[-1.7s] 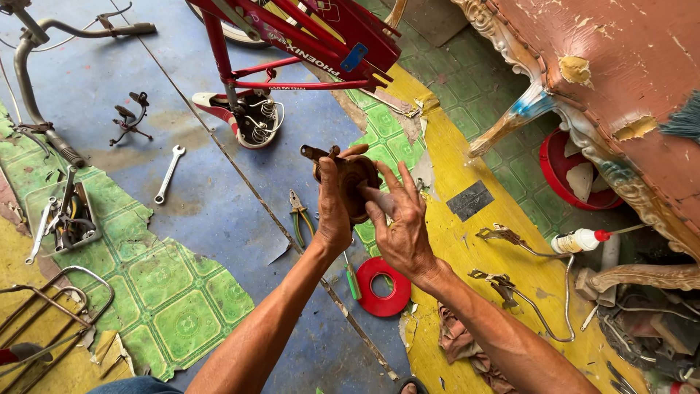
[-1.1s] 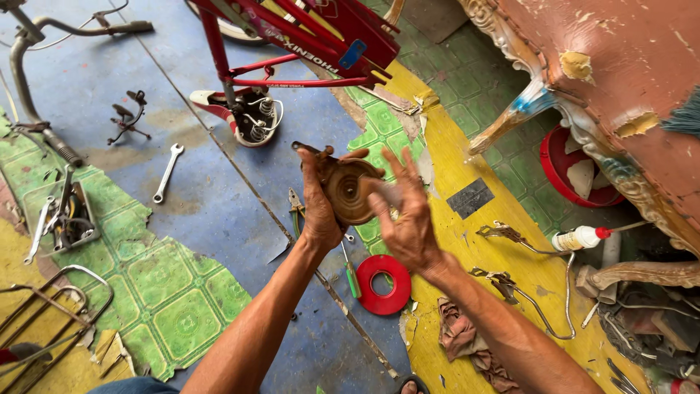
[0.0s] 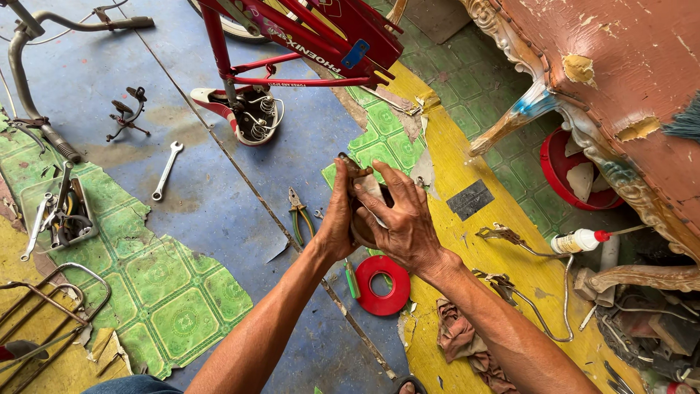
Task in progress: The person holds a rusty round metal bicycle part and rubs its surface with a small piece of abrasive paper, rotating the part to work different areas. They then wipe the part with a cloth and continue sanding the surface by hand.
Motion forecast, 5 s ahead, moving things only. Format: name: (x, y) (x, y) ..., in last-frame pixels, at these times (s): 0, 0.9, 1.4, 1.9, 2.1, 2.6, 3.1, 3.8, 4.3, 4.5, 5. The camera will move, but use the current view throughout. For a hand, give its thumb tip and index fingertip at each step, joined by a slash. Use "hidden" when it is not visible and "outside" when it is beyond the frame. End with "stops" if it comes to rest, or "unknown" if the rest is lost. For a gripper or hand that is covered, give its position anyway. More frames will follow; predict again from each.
rusty round metal bicycle brake cover: (363, 217) (376, 233) (370, 230) (367, 224) (365, 224) (369, 229) (369, 230) (365, 220) (369, 229) (373, 221) (374, 214)
small piece of sandpaper: (370, 193) (379, 220) (375, 216) (368, 220) (369, 219) (373, 210) (371, 207) (374, 228) (370, 211) (389, 211) (392, 206)
left hand: (334, 165)/(384, 175) (355, 174)/(394, 196) (347, 171)/(391, 191) (339, 171)/(390, 189) (338, 167)/(391, 187) (356, 176)/(396, 191) (353, 175)/(394, 190) (340, 169)/(388, 186) (340, 170)/(395, 189) (331, 165)/(383, 179) (323, 164)/(372, 170)
right hand: (362, 216)/(357, 187) (369, 196)/(381, 192) (377, 190)/(386, 169) (368, 200)/(380, 196) (369, 205)/(378, 202) (370, 192)/(382, 195) (372, 195)/(384, 200) (374, 205)/(383, 199) (371, 197)/(384, 196) (381, 191)/(396, 189) (394, 186)/(400, 181)

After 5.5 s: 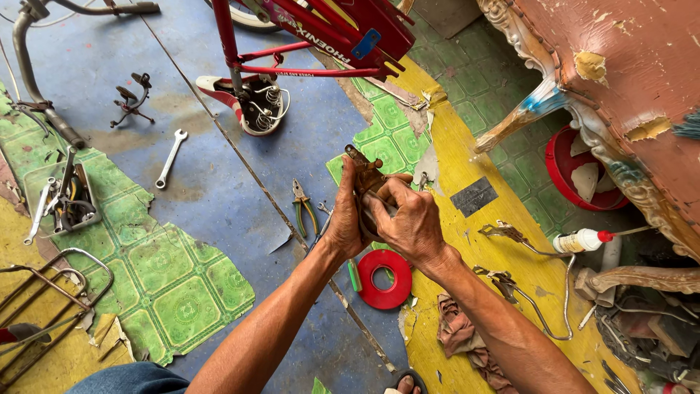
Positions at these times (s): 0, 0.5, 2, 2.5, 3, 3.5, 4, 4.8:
left hand: (340, 159)/(384, 164) (344, 162)/(389, 169) (348, 167)/(387, 179) stops
right hand: (368, 199)/(381, 199) (373, 201)/(381, 202) (370, 208)/(380, 209) (371, 206)/(381, 206) (371, 213)/(381, 212) (370, 221)/(379, 218) (371, 213)/(380, 213) (368, 231)/(376, 225)

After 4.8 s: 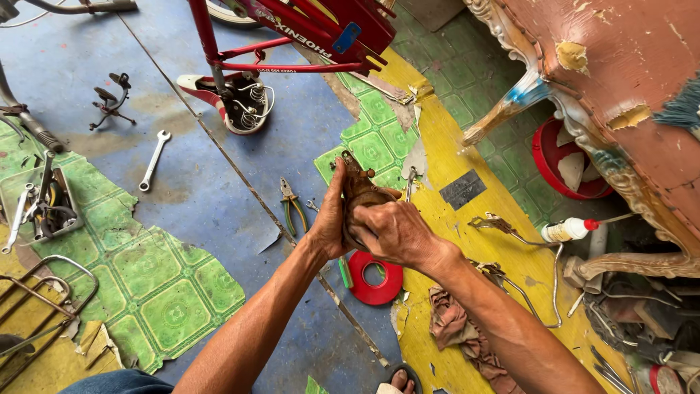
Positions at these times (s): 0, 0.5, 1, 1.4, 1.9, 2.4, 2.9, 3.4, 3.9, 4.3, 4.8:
rusty round metal bicycle brake cover: (360, 208) (361, 215) (366, 215) (338, 205) (345, 218) (357, 218) (383, 245) (372, 242) (382, 255) (383, 253) (388, 258)
small piece of sandpaper: hidden hidden (377, 196) (386, 189) (346, 240) stops
reddish-brown cloth rag: (459, 332) (459, 332) (459, 332) (459, 332) (459, 332) (501, 305) (460, 281) (427, 292) (441, 281) (434, 307) (440, 295)
left hand: (335, 162)/(378, 175) (333, 158)/(377, 175) (317, 156)/(366, 168) (293, 160)/(358, 176) (367, 224)/(338, 204) (376, 215)/(357, 213) (357, 206)/(410, 227) (346, 203)/(386, 216) (367, 212)/(394, 225) (370, 215)/(396, 233) (374, 225)/(404, 239)
right hand: (357, 227)/(364, 221) (368, 221)/(381, 219) (381, 190)/(383, 185) (385, 182)/(387, 187) (464, 311)/(467, 297) (482, 287)/(477, 281) (404, 279)/(389, 255) (405, 280)/(389, 258) (404, 260)/(393, 244) (404, 276)/(401, 270) (394, 251)/(390, 244)

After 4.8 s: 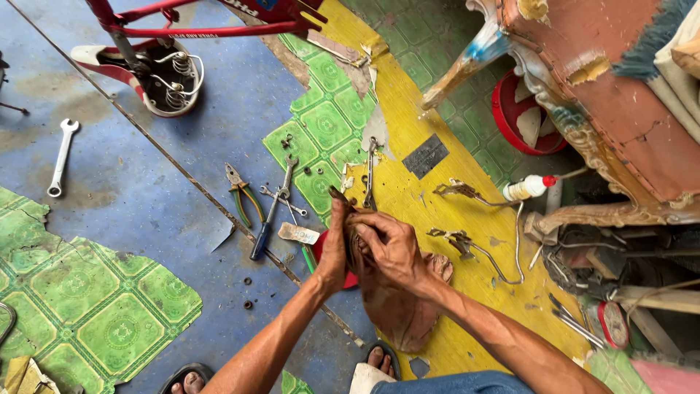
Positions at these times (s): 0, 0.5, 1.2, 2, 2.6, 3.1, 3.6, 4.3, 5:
rusty round metal bicycle brake cover: (353, 239) (345, 224) (345, 218) (357, 235) (353, 233) (367, 239) (324, 291) (312, 314) (346, 236)
left hand: (334, 206)/(369, 216) (313, 203)/(367, 209) (318, 195)/(367, 208) (311, 191)/(380, 206) (317, 196)/(372, 206) (380, 257)/(365, 223) (329, 206)/(313, 191) (311, 189)/(307, 194) (302, 178)/(322, 200)
right hand: (358, 232)/(353, 225) (365, 243)/(351, 234) (360, 254)/(350, 245) (411, 229)/(394, 215) (391, 253)/(375, 250) (385, 218)/(374, 230) (348, 290)/(336, 275) (323, 312)/(315, 289) (377, 249)/(369, 230)

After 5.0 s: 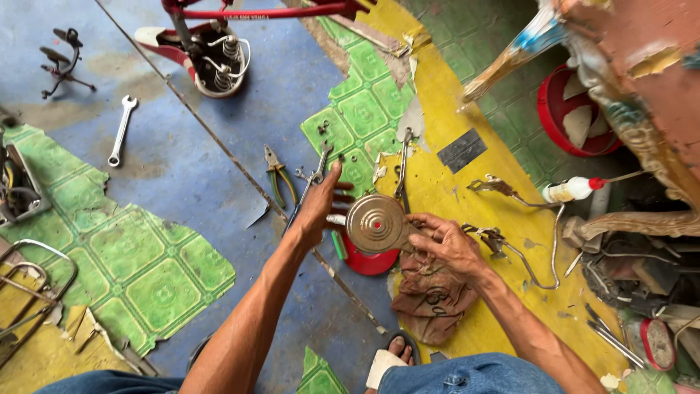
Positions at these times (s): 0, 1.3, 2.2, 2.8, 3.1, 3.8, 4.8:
rusty round metal bicycle brake cover: (376, 224) (369, 220) (403, 253) (386, 227) (384, 230) (401, 238) (395, 257)
reddish-brown cloth rag: (434, 293) (443, 269) (452, 272) (437, 277) (430, 279) (483, 263) (476, 265)
left hand: (337, 163)/(354, 187) (341, 190)/(368, 196) (397, 234)/(400, 251) (360, 211)/(377, 213) (360, 214)/(375, 216) (377, 224)/(399, 230) (372, 238)/(389, 241)
right hand: (407, 239)/(399, 220) (444, 233)/(440, 232) (427, 227)/(425, 217) (435, 282)/(448, 254) (438, 276)/(443, 272) (392, 276)/(390, 247) (414, 277)/(406, 260)

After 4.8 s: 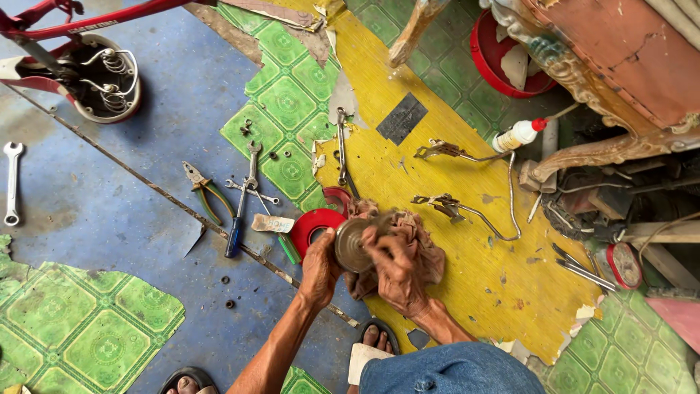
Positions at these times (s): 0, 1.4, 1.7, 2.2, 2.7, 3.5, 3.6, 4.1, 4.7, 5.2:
rusty round metal bicycle brake cover: (355, 245) (376, 243) (378, 256) (358, 292) (339, 250) (331, 254) (339, 253) (344, 255) (348, 246) (341, 248)
reddish-brown cloth rag: (411, 250) (377, 258) (389, 251) (395, 250) (400, 249) (392, 247) (382, 247) (406, 248) (410, 246) (394, 260)
left hand: (328, 231)/(347, 231) (355, 245)/(364, 241) (353, 251)/(367, 246) (361, 266)/(360, 267) (333, 238)/(343, 244) (298, 230)/(311, 224) (307, 229)/(321, 225) (316, 231)/(328, 226) (327, 226)/(350, 221) (328, 221)/(343, 216)
right hand: (378, 262)/(366, 247) (399, 231)/(399, 223) (399, 221)/(403, 228) (407, 232)/(402, 229) (359, 291)/(348, 270) (374, 264)/(358, 255) (370, 264)/(357, 242) (375, 233)/(367, 217) (374, 246)/(372, 222) (433, 248)/(419, 252)

